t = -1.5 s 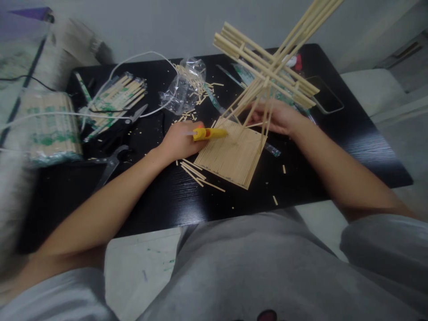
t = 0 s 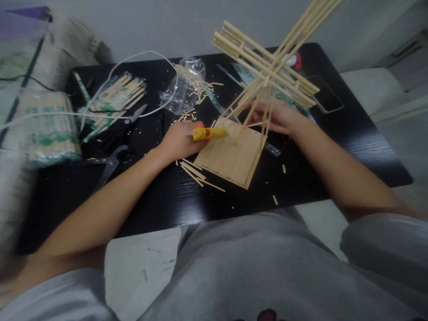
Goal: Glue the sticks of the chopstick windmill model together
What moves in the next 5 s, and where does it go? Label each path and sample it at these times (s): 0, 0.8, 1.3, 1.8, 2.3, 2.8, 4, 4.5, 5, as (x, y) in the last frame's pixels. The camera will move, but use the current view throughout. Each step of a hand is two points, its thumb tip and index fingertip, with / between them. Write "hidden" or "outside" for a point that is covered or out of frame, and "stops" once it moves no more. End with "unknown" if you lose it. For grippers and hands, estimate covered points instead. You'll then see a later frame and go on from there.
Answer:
right hand: (241, 102)/(246, 105) (243, 97)/(241, 102) (243, 99)/(244, 103) (242, 100)/(246, 103) (240, 98)/(244, 104) (242, 99)/(244, 104) (243, 103)/(248, 104) (248, 108)/(247, 105) (241, 99)/(243, 102)

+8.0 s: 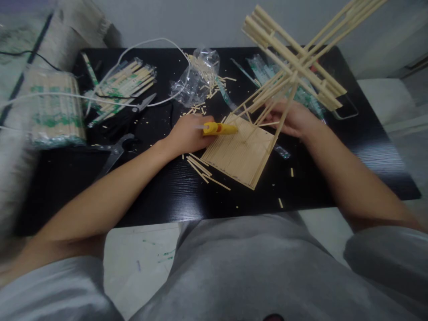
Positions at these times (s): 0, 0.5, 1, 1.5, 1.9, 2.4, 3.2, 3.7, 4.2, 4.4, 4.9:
yellow hot glue gun: (217, 129) (217, 129) (217, 129) (217, 128) (217, 128) (218, 128) (215, 130) (216, 129) (222, 127) (226, 125) (218, 130)

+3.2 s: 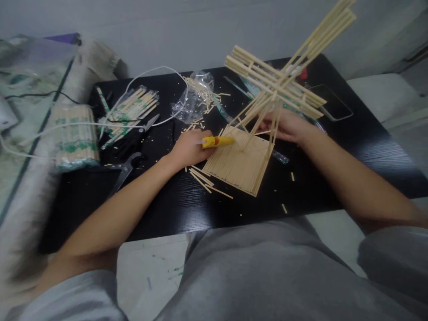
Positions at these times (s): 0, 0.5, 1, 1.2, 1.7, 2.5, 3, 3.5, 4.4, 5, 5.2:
yellow hot glue gun: (215, 142) (215, 141) (221, 138) (225, 136) (218, 142) (208, 143) (208, 142) (208, 142) (215, 142) (222, 139) (222, 138)
left hand: (212, 146)/(207, 147) (212, 147)/(209, 146) (215, 147)/(212, 142) (218, 147)/(215, 142) (213, 148)/(209, 147) (206, 146)/(202, 149) (206, 145)/(202, 148) (205, 145)/(200, 148) (213, 146)/(207, 147) (215, 147)/(214, 143) (216, 147)/(215, 143)

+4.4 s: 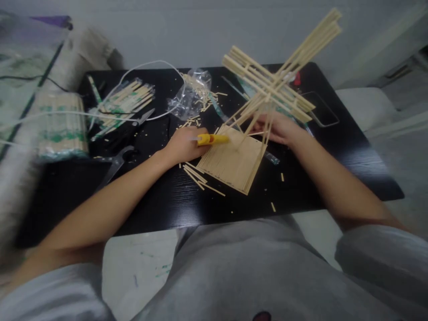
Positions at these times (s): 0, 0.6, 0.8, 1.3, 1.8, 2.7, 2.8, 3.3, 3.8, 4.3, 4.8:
left hand: (208, 144)/(202, 144) (209, 145)/(209, 141) stops
right hand: (247, 117)/(248, 116) (250, 117)/(254, 119) (251, 118)/(252, 118) (249, 116)/(252, 119) (254, 117)/(252, 118) (249, 116)/(256, 118) stops

